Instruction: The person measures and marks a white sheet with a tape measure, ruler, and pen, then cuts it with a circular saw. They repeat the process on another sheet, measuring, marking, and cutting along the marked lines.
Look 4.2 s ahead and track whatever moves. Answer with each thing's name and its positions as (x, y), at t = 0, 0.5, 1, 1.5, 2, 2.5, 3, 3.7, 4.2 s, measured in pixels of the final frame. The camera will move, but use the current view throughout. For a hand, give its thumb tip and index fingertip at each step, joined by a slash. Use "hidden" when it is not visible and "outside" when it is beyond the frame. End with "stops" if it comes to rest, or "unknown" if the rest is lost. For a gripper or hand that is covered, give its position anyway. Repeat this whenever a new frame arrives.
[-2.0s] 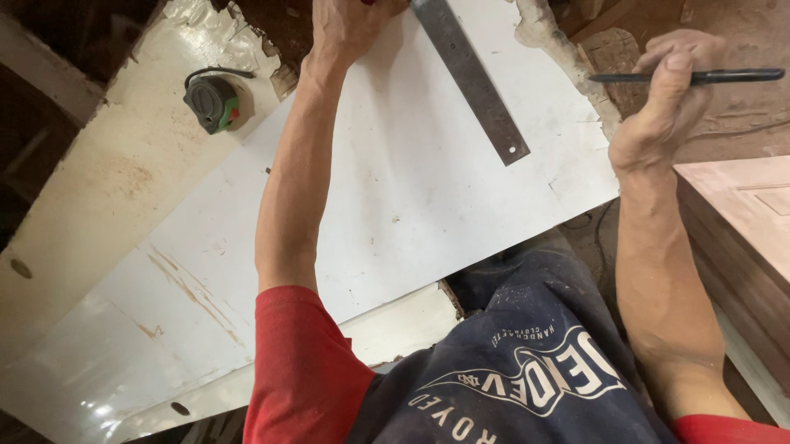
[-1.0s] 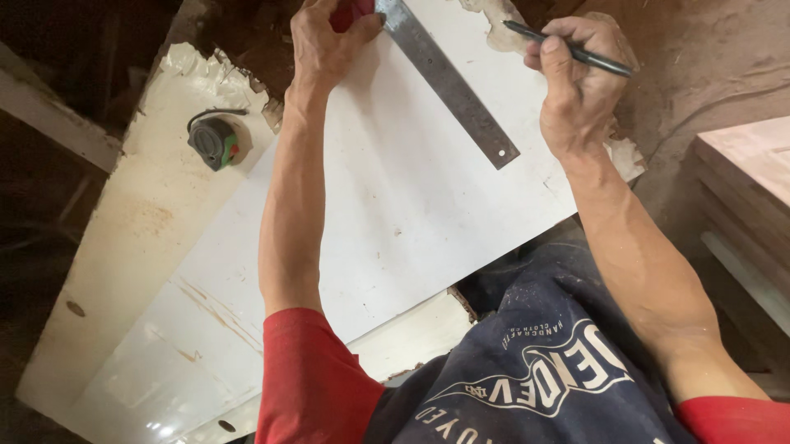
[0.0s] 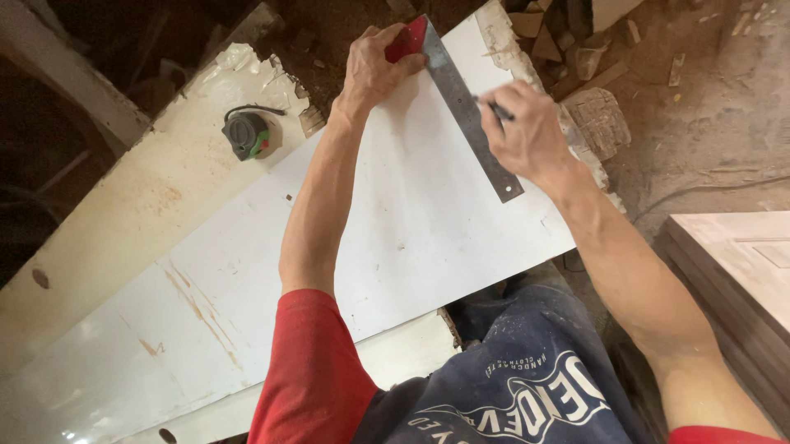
try square with red handle: (464, 105) (543, 146) (741, 344) (581, 257) (530, 189) (527, 169) stops
black pen: (495, 109) (586, 188) outside (604, 257) (542, 198) hidden hidden hidden hidden
red and grey circular saw: hidden hidden (582, 207) (582, 207) (582, 207) (582, 207) (568, 202) (648, 281) (734, 365)
left hand: (421, 64)/(403, 30) (487, 114)/(462, 50) (544, 285)/(540, 260) (597, 317)/(589, 310) (547, 252)/(543, 257) (550, 274)/(542, 283) (556, 267)/(548, 259) (569, 327)/(563, 317) (487, 297)/(486, 290)
right hand: (487, 108)/(487, 109) (566, 196)/(595, 193) (730, 348)/(742, 367) (583, 270)/(590, 263) (537, 215)/(549, 199) (544, 267)/(547, 259) (538, 254)/(538, 246) (646, 296)/(648, 282) (706, 426)/(722, 409)

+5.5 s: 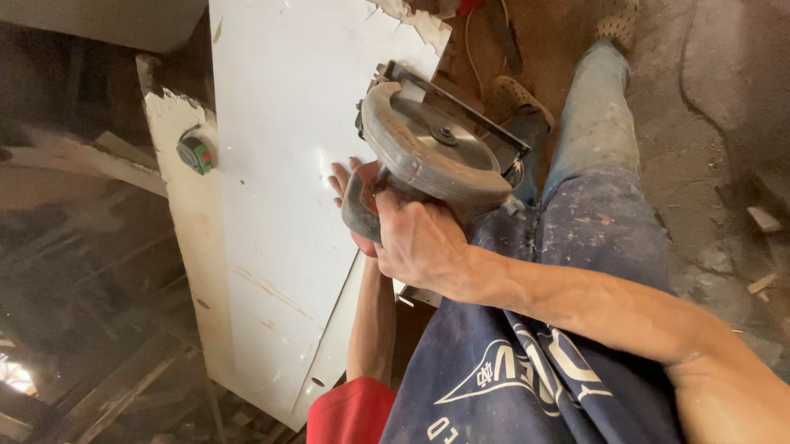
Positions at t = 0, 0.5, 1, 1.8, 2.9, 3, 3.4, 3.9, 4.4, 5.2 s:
red and grey circular saw: (426, 150) (419, 146) (414, 139) (398, 128) (347, 106) (340, 105) (318, 94) (296, 77) (257, 61) (201, 29)
white sheet with brown streaks: (296, 197) (294, 194) (295, 196) (296, 199) (287, 206) (289, 206) (290, 212) (298, 223) stops
left hand: (392, 182)/(355, 161) (391, 180)/(353, 157) (389, 180)/(354, 157) (379, 181)/(358, 163) (368, 171)/(362, 173) (379, 173)/(375, 173) (383, 182)/(374, 169) (393, 189)/(369, 175) (402, 187)/(359, 174) (393, 194)/(367, 168)
right hand: (369, 242)/(386, 200) (379, 240)/(385, 203) (367, 232)/(375, 190) (353, 225)/(363, 190) (297, 192)/(317, 164) (290, 191)/(313, 164) (272, 177)/(294, 151) (252, 157)/(265, 140) (222, 137)/(232, 122) (166, 105)/(176, 90)

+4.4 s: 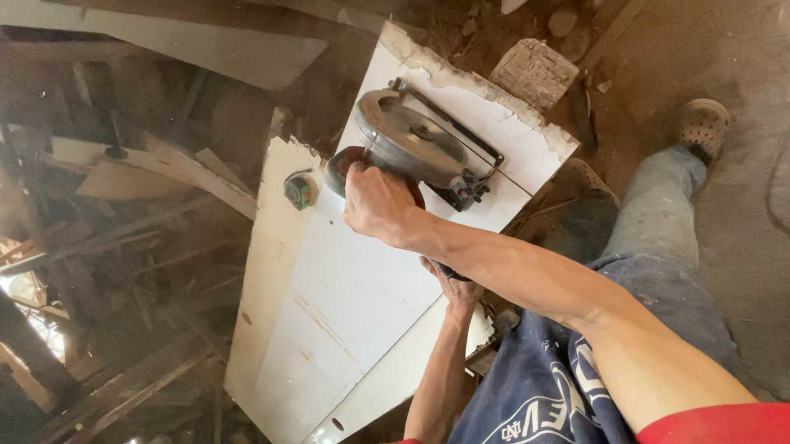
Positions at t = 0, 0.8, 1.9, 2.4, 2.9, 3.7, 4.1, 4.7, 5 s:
red and grey circular saw: (407, 146) (364, 112) (391, 115) outside outside (730, 40) (730, 40) hidden hidden
white sheet with brown streaks: (364, 265) (367, 267) (356, 274) (375, 255) (375, 255) (375, 255) (363, 247) (328, 333) (293, 339)
white offcut strip with ragged edge: hidden (489, 115) (489, 115) (489, 115) (489, 115) (489, 115) (489, 35) hidden hidden
left hand: (483, 258)/(446, 239) (472, 263)/(453, 235) (477, 257)/(462, 224) (664, 201)/(656, 182) (724, 101)/(710, 98) (577, 177)/(586, 164) (481, 197)/(482, 189) (424, 328)/(421, 314) (400, 361)/(406, 342)
right hand: (357, 200)/(366, 187) (315, 164)/(325, 153) (419, 155)/(417, 115) (754, 50)/(774, 4) (737, 44)/(729, 31) (616, 108)/(599, 123) (538, 79)/(541, 86) (421, 295)/(421, 287) (353, 315)/(353, 291)

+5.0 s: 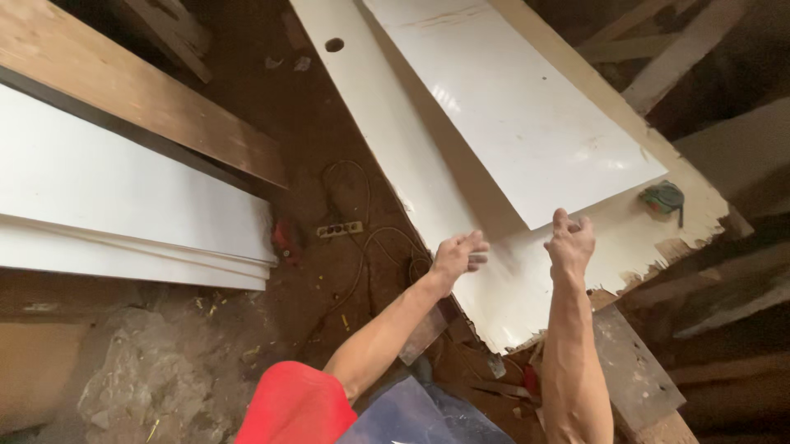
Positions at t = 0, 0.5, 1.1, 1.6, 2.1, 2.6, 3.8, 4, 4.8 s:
white sheet with brown streaks: (500, 80) (494, 96) stops
long glossy white sheet: (117, 173) (117, 173) (117, 173) (117, 173) (117, 173) (117, 173) outside outside (302, 101)
left hand: (477, 235)/(479, 240) (403, 334)/(405, 345) (338, 364)/(335, 379) (241, 303)/(242, 313) (208, 269)/(211, 281) (38, 211)/(17, 234) outside outside (156, 44)/(180, 57)
right hand: (555, 218)/(565, 221) (486, 345)/(486, 340) (382, 360)/(378, 358) (260, 284)/(263, 284) (243, 226)/(245, 229) (239, 163)/(240, 167) (1, 23)/(33, 49) outside (312, 242)/(323, 259)

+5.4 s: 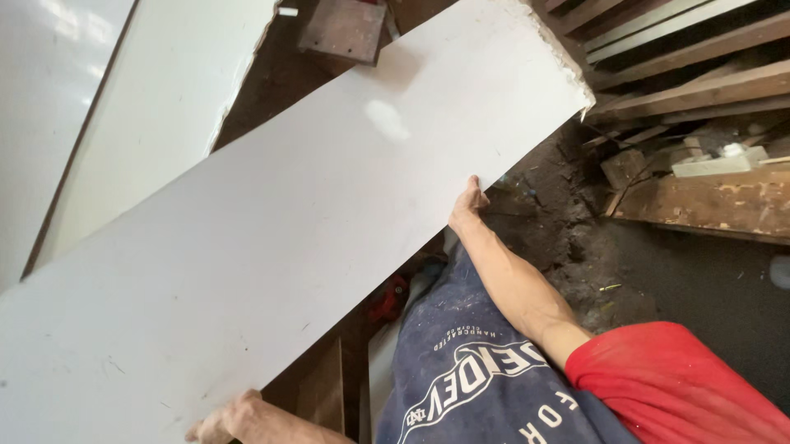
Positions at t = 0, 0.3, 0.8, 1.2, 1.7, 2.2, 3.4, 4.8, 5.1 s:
long glossy white sheet: (272, 247) (295, 256) (162, 310) (43, 365) outside (71, 102) (163, 216) (163, 198) (171, 170)
left hand: outside/(168, 421) (141, 417)/(175, 382) (222, 425)/(243, 391) outside/(169, 433) outside outside (134, 250)/(116, 260) (217, 117)/(192, 108) (234, 4)/outside
right hand: (477, 174)/(467, 181) (502, 149)/(499, 164) (325, 155)/(343, 156) unknown

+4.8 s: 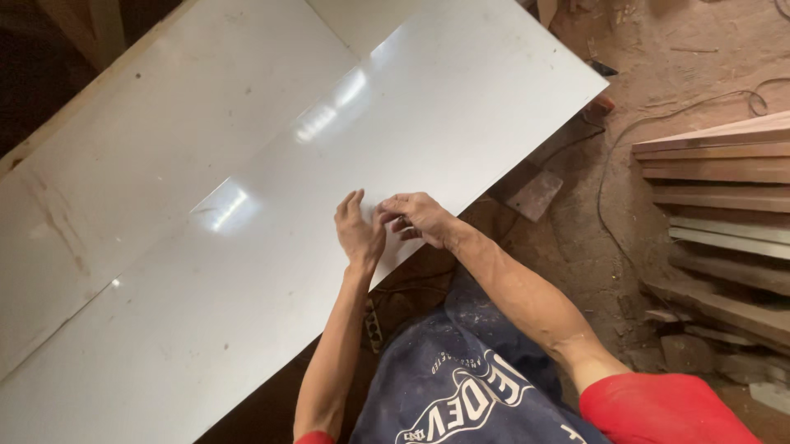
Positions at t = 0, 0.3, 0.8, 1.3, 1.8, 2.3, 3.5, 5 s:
long glossy white sheet: (284, 247) (305, 228) (302, 238) stops
green and black tape measure: outside outside outside outside (440, 170) (406, 250) (396, 249) (479, 158)
left hand: (377, 207)/(358, 190) (427, 117)/(406, 83) (436, 66)/(404, 52) (392, 66)/(371, 64) (410, 166)/(416, 166) (392, 250)/(381, 235) (390, 249)/(390, 255) (244, 322)/(262, 315)
right hand: (384, 199)/(380, 211) (424, 74)/(418, 87) outside outside (429, 187)/(429, 164) (394, 236)/(390, 237) (399, 259)/(382, 242) (453, 181)/(467, 160)

